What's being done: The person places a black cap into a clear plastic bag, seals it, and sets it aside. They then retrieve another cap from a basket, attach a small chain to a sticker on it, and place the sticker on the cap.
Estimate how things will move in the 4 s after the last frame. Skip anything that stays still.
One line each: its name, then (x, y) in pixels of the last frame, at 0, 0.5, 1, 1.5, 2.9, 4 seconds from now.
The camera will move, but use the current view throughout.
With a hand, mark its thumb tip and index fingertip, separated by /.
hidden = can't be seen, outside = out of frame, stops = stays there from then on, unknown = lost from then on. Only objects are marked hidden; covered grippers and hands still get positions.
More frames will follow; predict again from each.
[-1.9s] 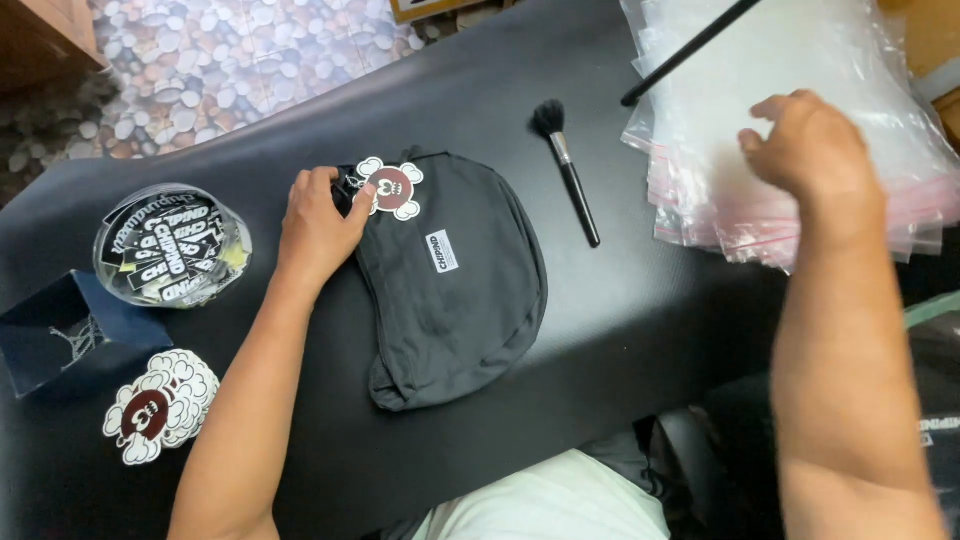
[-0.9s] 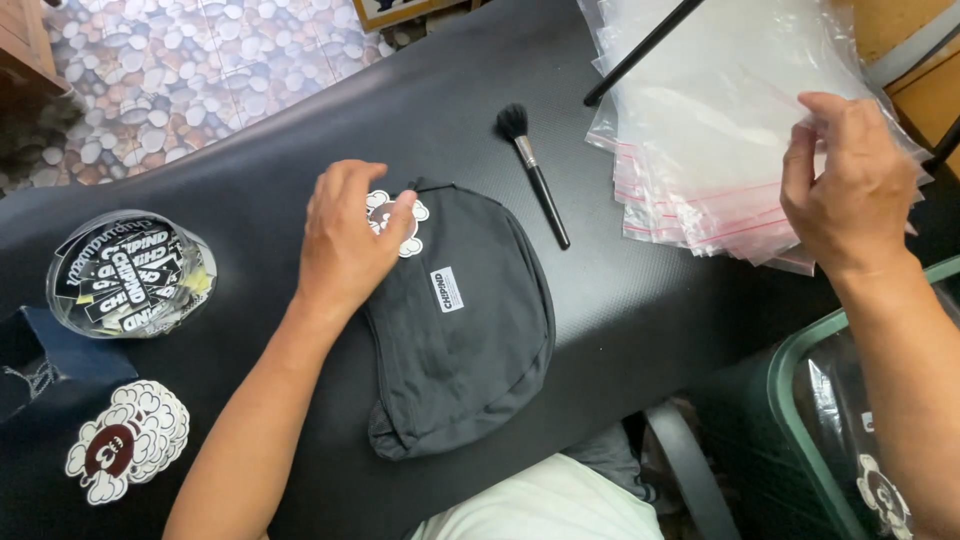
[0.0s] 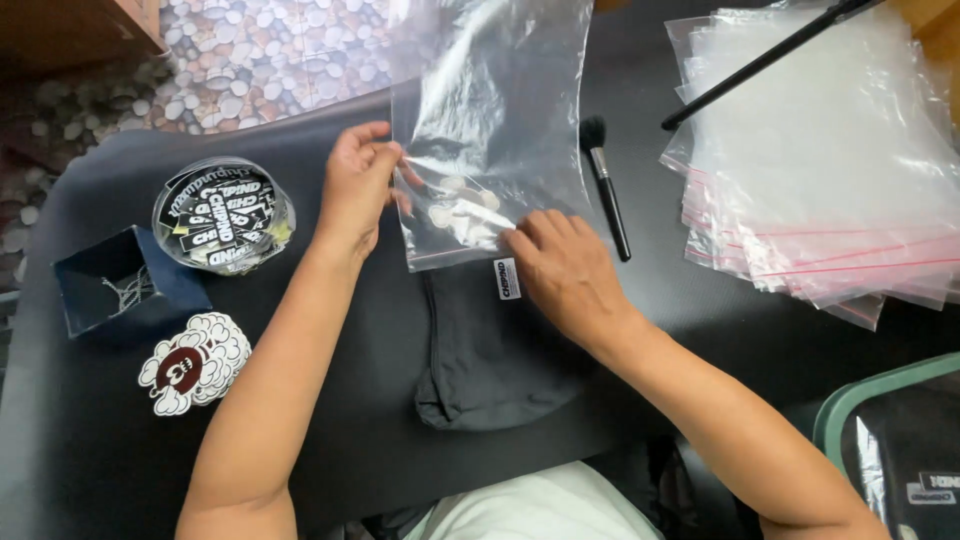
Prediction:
black fabric pouch with skull tag: (495, 322) (495, 322) (509, 301) (512, 315) (579, 360) (549, 361)
clear plastic zip bag: (487, 127) (458, 142) (436, 131) (435, 144) (447, 177) (445, 188)
left hand: (398, 147)/(387, 130) (470, 220)/(468, 207) (399, 169)/(396, 150) (417, 182)/(418, 185) (469, 236)/(452, 228) (479, 241)/(468, 242)
right hand: (525, 247)/(512, 243) (491, 211)/(475, 204) (524, 243)/(565, 190) (580, 266)/(599, 239) (648, 343)/(661, 298) (612, 294)/(607, 269)

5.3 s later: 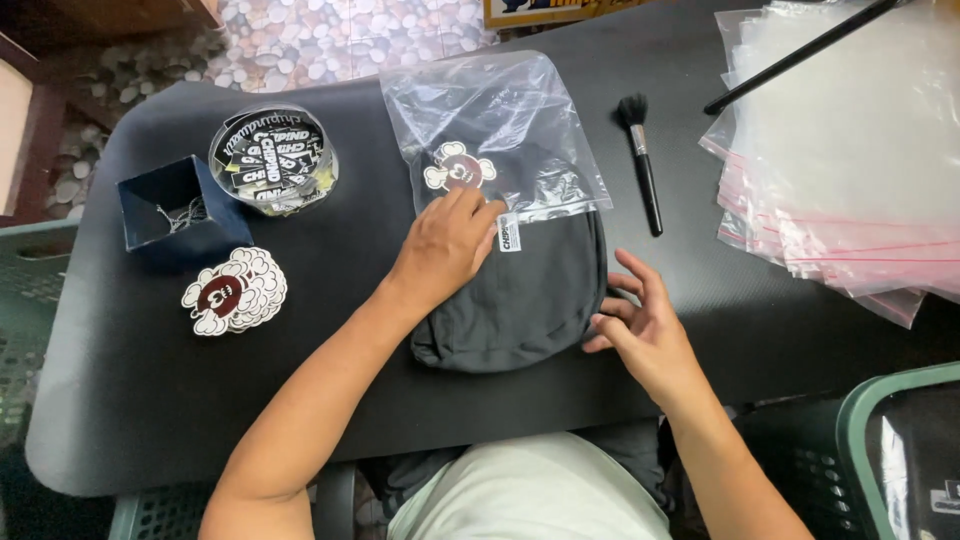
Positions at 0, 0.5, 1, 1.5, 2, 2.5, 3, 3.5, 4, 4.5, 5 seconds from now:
black fabric pouch with skull tag: (513, 262) (503, 230) (486, 191) (486, 204) (502, 245) (500, 204) (500, 204) (499, 198) stops
clear plastic zip bag: (492, 138) (478, 143) (476, 145) (476, 164) (500, 208) (495, 189) (497, 192) (493, 183) stops
left hand: (490, 227)/(496, 212) (450, 241)/(449, 235) (446, 238)/(447, 237) (454, 263)/(457, 259) (439, 326)/(441, 321) (438, 309)/(438, 306) (447, 308)/(449, 300) (428, 289)/(429, 281) (428, 290)/(421, 280) (425, 279)/(414, 266) (441, 284)/(430, 263)
right hand: (601, 322)/(621, 256) (515, 352)/(510, 311) (513, 296)/(533, 215) (524, 312)/(561, 205) (527, 361)/(542, 270) (530, 296)/(542, 248) (512, 303)/(515, 261) (512, 270)/(521, 255) (489, 300)/(487, 251) (498, 265)/(498, 245) (505, 263)/(503, 235)

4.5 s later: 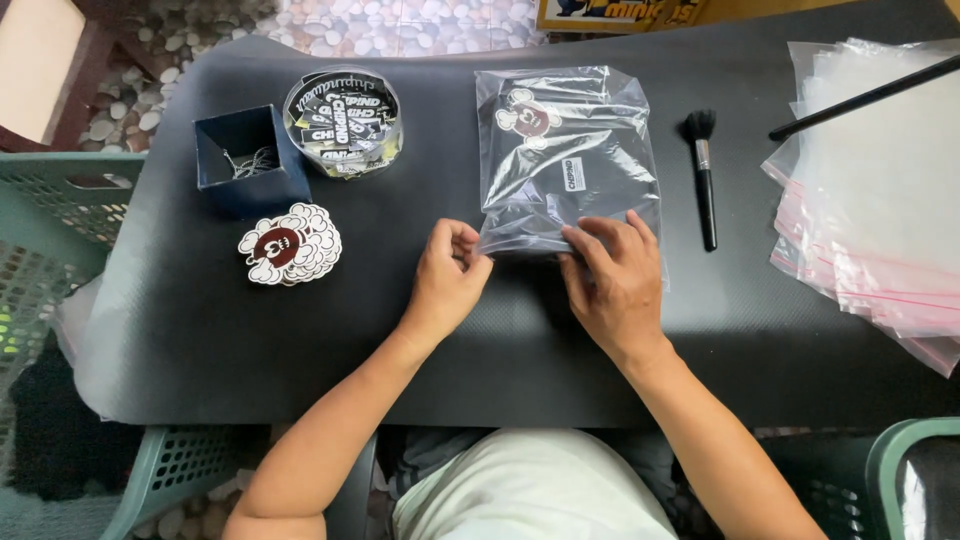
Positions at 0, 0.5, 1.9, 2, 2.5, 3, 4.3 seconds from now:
black fabric pouch with skull tag: (570, 177) (569, 181) (575, 179) (575, 178) (568, 212) (569, 220) (557, 219)
clear plastic zip bag: (569, 165) (567, 169) (571, 184) (571, 183) (563, 211) (564, 216) (557, 219)
left hand: (478, 256)/(469, 242) (492, 264)/(483, 241) (498, 272)/(501, 277) (500, 275)/(505, 275) (520, 347)/(526, 337) (521, 331)/(485, 301) (514, 343)/(507, 293)
right hand: (560, 251)/(564, 230) (568, 250)/(574, 221) (633, 291)/(662, 239) (645, 288)/(672, 246) (671, 326)/(686, 274) (687, 304)/(676, 288) (557, 234)/(560, 228)

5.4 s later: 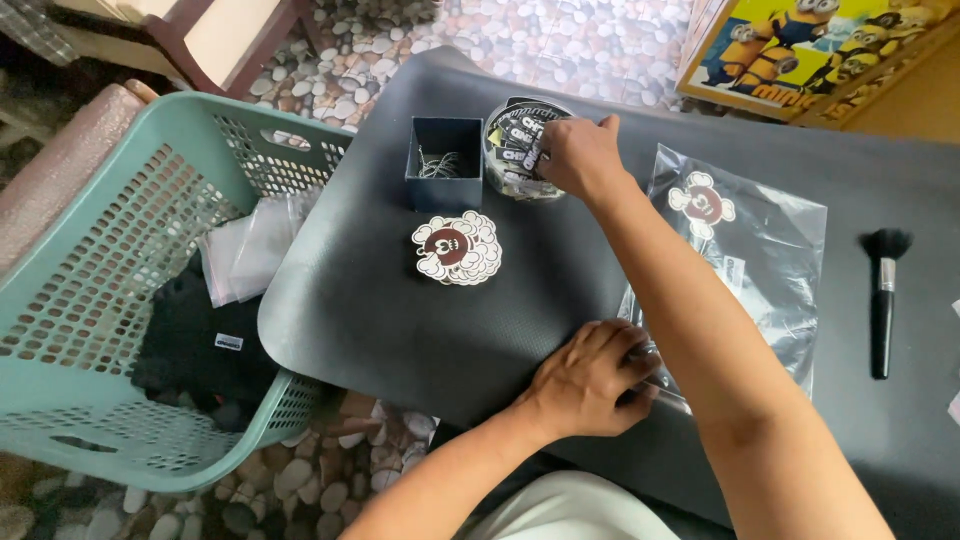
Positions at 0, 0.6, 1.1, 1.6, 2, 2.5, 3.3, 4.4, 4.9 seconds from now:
black fabric pouch with skull tag: (735, 285) (742, 285) (720, 307) (750, 306) (785, 317) (770, 303) (732, 300) (749, 355) (702, 336)
clear plastic zip bag: (735, 282) (742, 282) (721, 302) (751, 299) (786, 308) (768, 301) (729, 302) (753, 360) (697, 335)
rectangular CHIPIND logo sticker: hidden (532, 124) (569, 130) (825, 402) (767, 362) (745, 318) (685, 340) (758, 374) (766, 320)
left hand: (652, 389)/(654, 366) (652, 390)/(656, 361) (646, 387)/(661, 361) (726, 354)/(716, 348) (775, 330)/(770, 329) (699, 375)/(732, 368) (631, 343)/(614, 305) (670, 246)/(646, 231) (638, 438)/(578, 408)
right hand: (545, 164)/(548, 155) (554, 119)/(548, 122) (615, 141)/(589, 149) (841, 454)/(843, 440) (759, 394)/(757, 382) (780, 422)/(822, 426) (808, 446)/(811, 423) outside (779, 180)/(793, 164)

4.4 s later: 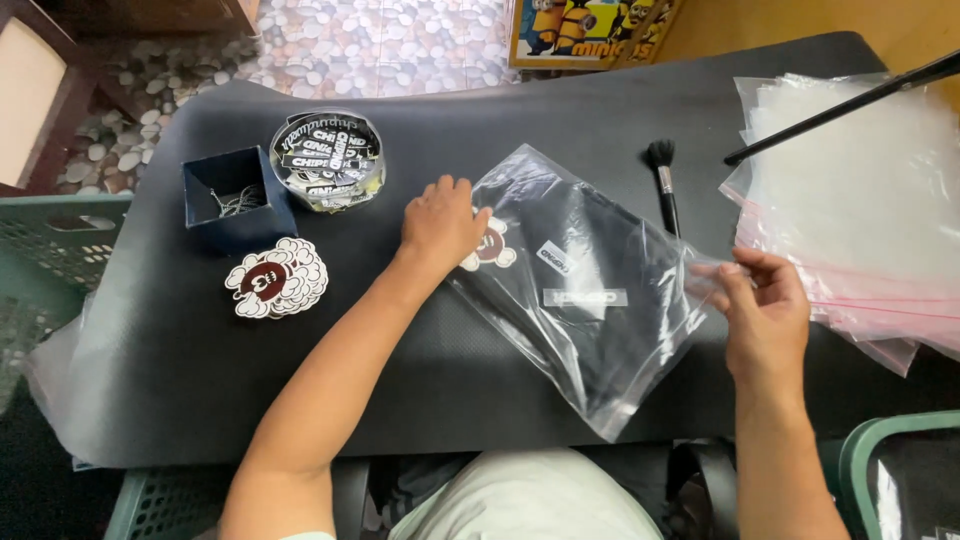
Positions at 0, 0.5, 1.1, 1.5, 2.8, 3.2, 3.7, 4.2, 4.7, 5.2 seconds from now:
black fabric pouch with skull tag: (573, 285) (516, 283) (493, 287) (520, 293) (523, 309) (526, 297) stops
clear plastic zip bag: (578, 288) (512, 283) (490, 287) (524, 296) (527, 306) (528, 297) stops
rectangular CHIPIND logo sticker: (583, 299) (562, 250) (511, 232) (527, 239) (526, 260) stops
left hand: (488, 211)/(464, 204) (481, 395)/(430, 388) (450, 255)/(412, 234) (486, 192)/(471, 175) (539, 174)/(526, 181) (539, 166)/(535, 172) (544, 164)/(543, 163) (538, 168)/(540, 159) (541, 165)/(543, 168) (541, 161)/(542, 166)
right hand: (729, 264)/(737, 258) (540, 126)/(542, 109) (578, 203)/(607, 180) (587, 151)/(591, 143) (591, 173)/(591, 153) (580, 173)/(592, 146) (596, 155)/(591, 167) (594, 159)/(595, 168) (597, 154)/(594, 166) (600, 150)/(596, 165)

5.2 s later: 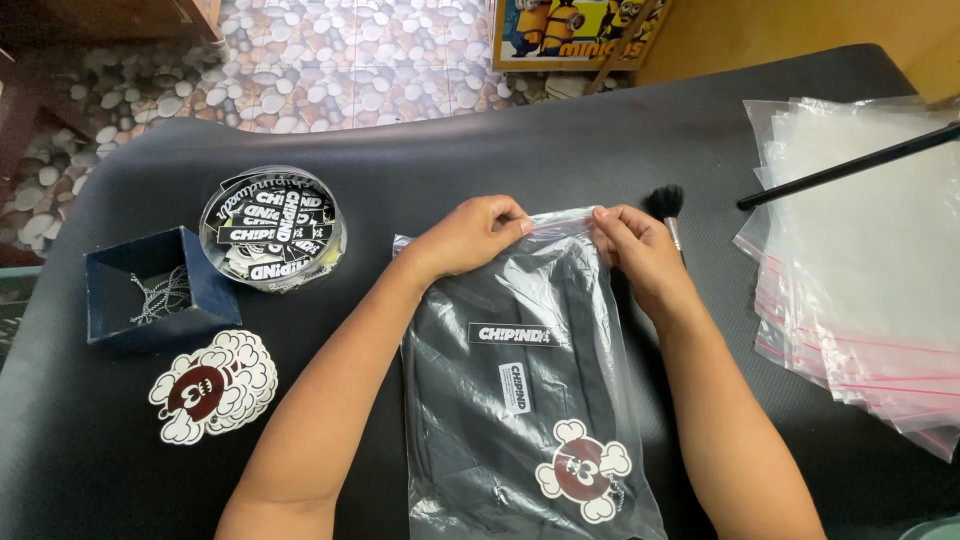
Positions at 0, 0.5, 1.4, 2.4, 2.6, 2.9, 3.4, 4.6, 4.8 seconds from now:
left hand: (528, 226)/(530, 227) (527, 228)/(531, 225) (534, 232)/(533, 229) (539, 232)/(531, 231) (541, 234)/(532, 231) stops
right hand: (597, 210)/(593, 225) (588, 222)/(590, 225) (590, 219)/(589, 225) (586, 218)/(586, 224) (583, 219)/(586, 226) (585, 216)/(578, 218) (579, 224)/(573, 220) (568, 232)/(566, 225) (567, 231)/(564, 224)

